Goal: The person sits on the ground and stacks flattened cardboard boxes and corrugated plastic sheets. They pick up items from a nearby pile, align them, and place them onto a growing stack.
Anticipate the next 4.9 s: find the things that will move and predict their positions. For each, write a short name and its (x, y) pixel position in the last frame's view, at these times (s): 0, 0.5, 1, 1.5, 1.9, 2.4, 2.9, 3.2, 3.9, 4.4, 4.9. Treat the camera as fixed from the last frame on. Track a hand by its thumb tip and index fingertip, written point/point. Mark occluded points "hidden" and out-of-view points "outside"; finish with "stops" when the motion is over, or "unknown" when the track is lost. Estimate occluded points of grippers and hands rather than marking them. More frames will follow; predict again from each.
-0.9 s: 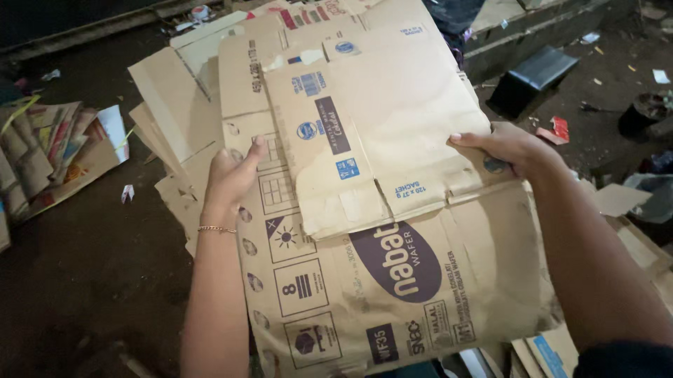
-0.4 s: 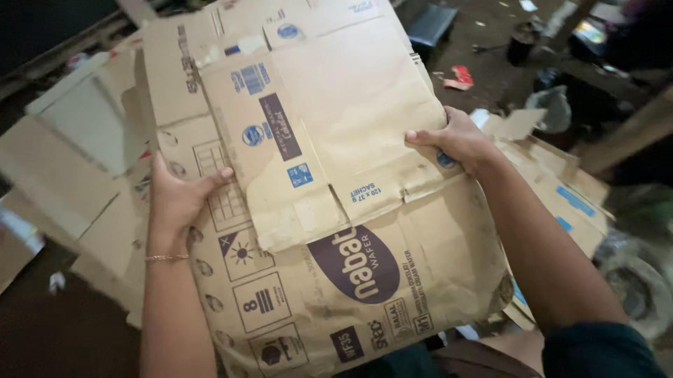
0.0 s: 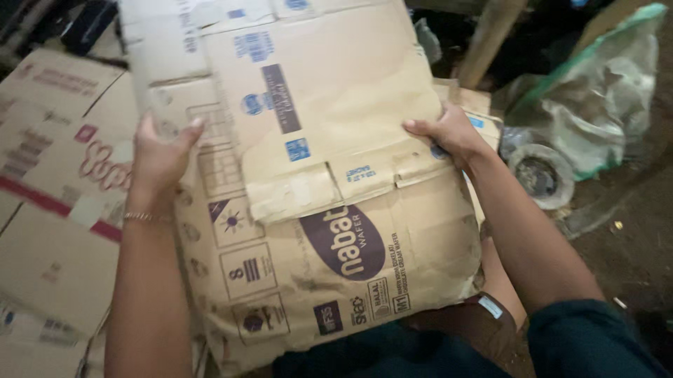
bundle of flattened cardboard boxes with Nabati wafer print: (316, 147) (408, 156) (421, 119) (415, 146) (414, 148) (417, 140) stops
left hand: (198, 122)/(180, 111) (308, 63)/(301, 52) (340, 187)/(307, 161) (346, 174)/(314, 167) (352, 167)/(334, 170) (355, 169)/(335, 144) (376, 208)/(397, 193) (388, 220)/(389, 186) (391, 185)/(393, 163) (410, 184)/(402, 169) (406, 186)/(397, 167)
right hand: (406, 125)/(410, 104) (468, 141)/(477, 139) (481, 109)/(501, 116) (492, 186)/(490, 208) (488, 198)/(458, 208) (439, 176)/(471, 178) (417, 206)/(401, 179) (408, 196)/(401, 178) (413, 182)/(423, 167) (420, 180)/(424, 171) (417, 185)/(425, 170)

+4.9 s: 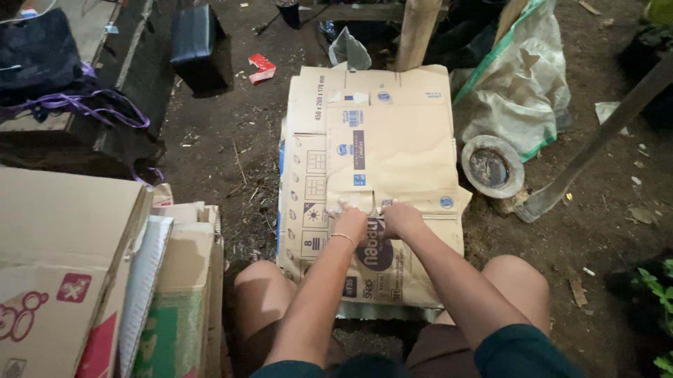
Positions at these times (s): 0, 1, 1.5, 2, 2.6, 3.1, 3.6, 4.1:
left hand: (370, 239)/(355, 217) (359, 244)/(349, 207) (357, 240)/(351, 207) (368, 255)/(351, 206) (358, 247)/(351, 205) (357, 245)/(350, 205) (356, 220)/(353, 192) (356, 216)/(347, 204)
right hand: (383, 241)/(387, 219) (380, 245)/(387, 219) (383, 245)/(388, 220) (388, 245)/(389, 222) (389, 239)/(389, 220) (378, 242)/(383, 223) (372, 245)/(383, 216) (409, 202)/(427, 208)

